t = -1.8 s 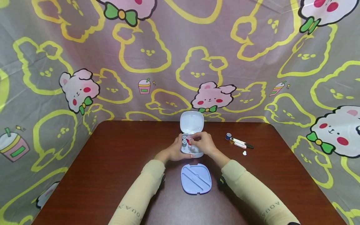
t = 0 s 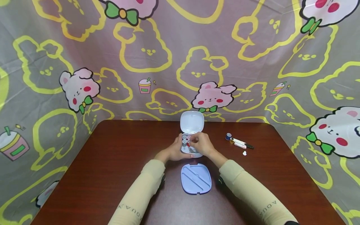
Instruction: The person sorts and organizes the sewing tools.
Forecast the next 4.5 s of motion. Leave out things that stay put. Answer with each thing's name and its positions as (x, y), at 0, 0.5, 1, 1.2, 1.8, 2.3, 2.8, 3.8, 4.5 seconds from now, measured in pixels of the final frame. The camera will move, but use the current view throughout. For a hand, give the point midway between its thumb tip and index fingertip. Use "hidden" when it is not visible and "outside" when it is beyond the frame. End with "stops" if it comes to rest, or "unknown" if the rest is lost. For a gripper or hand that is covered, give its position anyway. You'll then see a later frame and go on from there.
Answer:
right hand: (190, 142) (190, 143) (194, 143) (195, 143) (204, 144) (212, 143) (220, 142) (230, 137) (231, 134)

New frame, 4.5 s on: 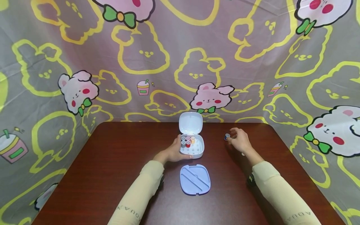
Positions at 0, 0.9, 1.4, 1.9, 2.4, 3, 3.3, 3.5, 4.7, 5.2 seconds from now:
blue thread spool: (227, 137) (224, 138) (221, 139) (218, 140) (212, 140) (207, 139) (204, 139) (202, 140) (194, 144) (193, 143)
right hand: (229, 134) (226, 137) (222, 138) (218, 139) (213, 138) (208, 137) (205, 137) (203, 137) (193, 141) (192, 143)

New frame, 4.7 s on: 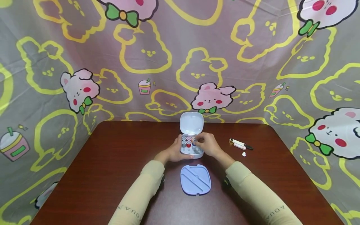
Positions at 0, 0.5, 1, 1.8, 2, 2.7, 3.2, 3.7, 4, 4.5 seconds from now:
right hand: (194, 141) (193, 143) (192, 143) (194, 143) (194, 144) (194, 154) (193, 166) (191, 177) (191, 180) (191, 180)

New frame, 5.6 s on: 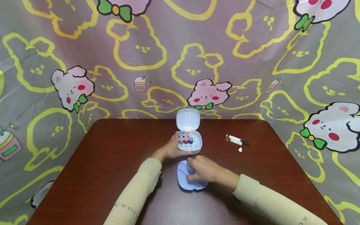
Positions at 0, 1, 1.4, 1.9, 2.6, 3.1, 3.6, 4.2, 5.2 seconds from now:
light blue insert tray: (192, 175) (195, 149) (193, 137) (191, 136) (190, 138) stops
right hand: (187, 174) (192, 146) (191, 134) (189, 133) (188, 136) stops

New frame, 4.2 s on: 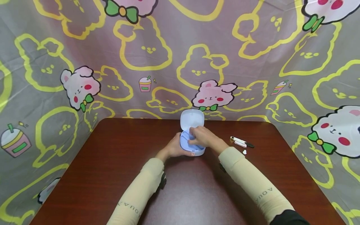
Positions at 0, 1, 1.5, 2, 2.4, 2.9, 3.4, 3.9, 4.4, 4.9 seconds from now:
right hand: (191, 140) (190, 139) (190, 140) (191, 140) (190, 140) (190, 140) (191, 142) (197, 144) (206, 145) (225, 140)

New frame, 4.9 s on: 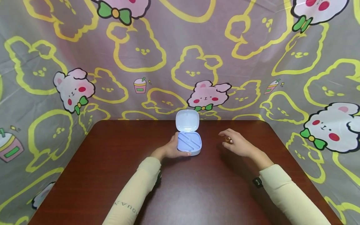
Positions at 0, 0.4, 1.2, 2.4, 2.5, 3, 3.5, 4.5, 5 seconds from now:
white and black thread snips: (229, 138) (229, 138) (237, 141) (238, 141) (238, 141) stops
right hand: (221, 139) (233, 136) (241, 140) (240, 143) stops

